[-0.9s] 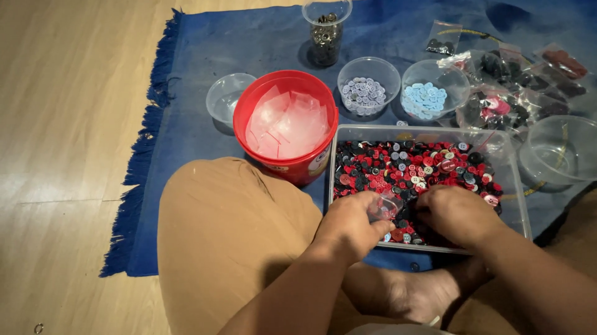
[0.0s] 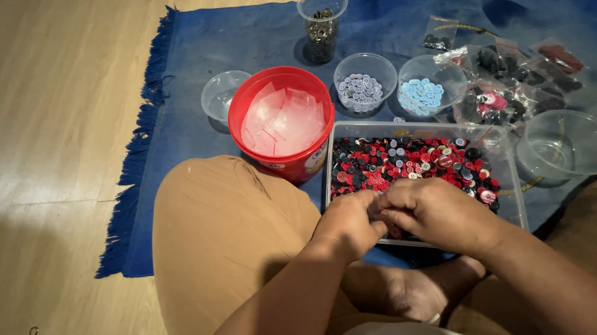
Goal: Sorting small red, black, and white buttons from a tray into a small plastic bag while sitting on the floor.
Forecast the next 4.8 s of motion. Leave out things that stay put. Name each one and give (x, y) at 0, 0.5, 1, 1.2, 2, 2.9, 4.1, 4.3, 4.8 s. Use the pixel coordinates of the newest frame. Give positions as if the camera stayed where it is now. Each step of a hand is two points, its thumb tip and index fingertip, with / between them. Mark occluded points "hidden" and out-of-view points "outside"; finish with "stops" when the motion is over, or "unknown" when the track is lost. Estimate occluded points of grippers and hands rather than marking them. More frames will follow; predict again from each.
small clear plastic bag: (379, 210) (379, 194) (370, 183) (369, 185) (376, 191) (374, 204) (378, 189) stops
left hand: (378, 227)/(379, 208) (380, 202)/(377, 187) (372, 190)/(368, 184) (373, 193)/(369, 188) (382, 205)/(372, 187) (372, 221)/(378, 200) (371, 204)/(374, 183) stops
right hand: (390, 217)/(381, 215) (433, 170)/(424, 163) (417, 205)/(410, 193) (430, 193)/(425, 187) (412, 203)/(416, 196) (391, 218)/(378, 215) (422, 183)/(418, 179) (442, 183)/(434, 168) (433, 185)/(430, 172)

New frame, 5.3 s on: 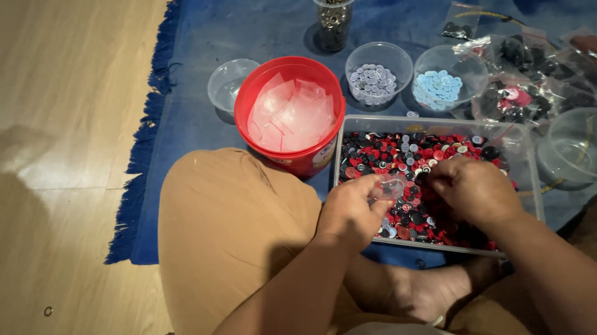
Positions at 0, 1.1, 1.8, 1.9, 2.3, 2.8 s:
left hand: (385, 204)/(385, 183) (388, 213)/(385, 188) (385, 214)/(393, 194) (387, 212)/(390, 194) (389, 211)/(390, 186) (388, 209)/(388, 193)
right hand: (442, 185)/(434, 176) (445, 173)/(444, 183) (403, 207)/(391, 203) (413, 195)/(398, 188) (443, 207)/(432, 196) (483, 184)/(479, 177)

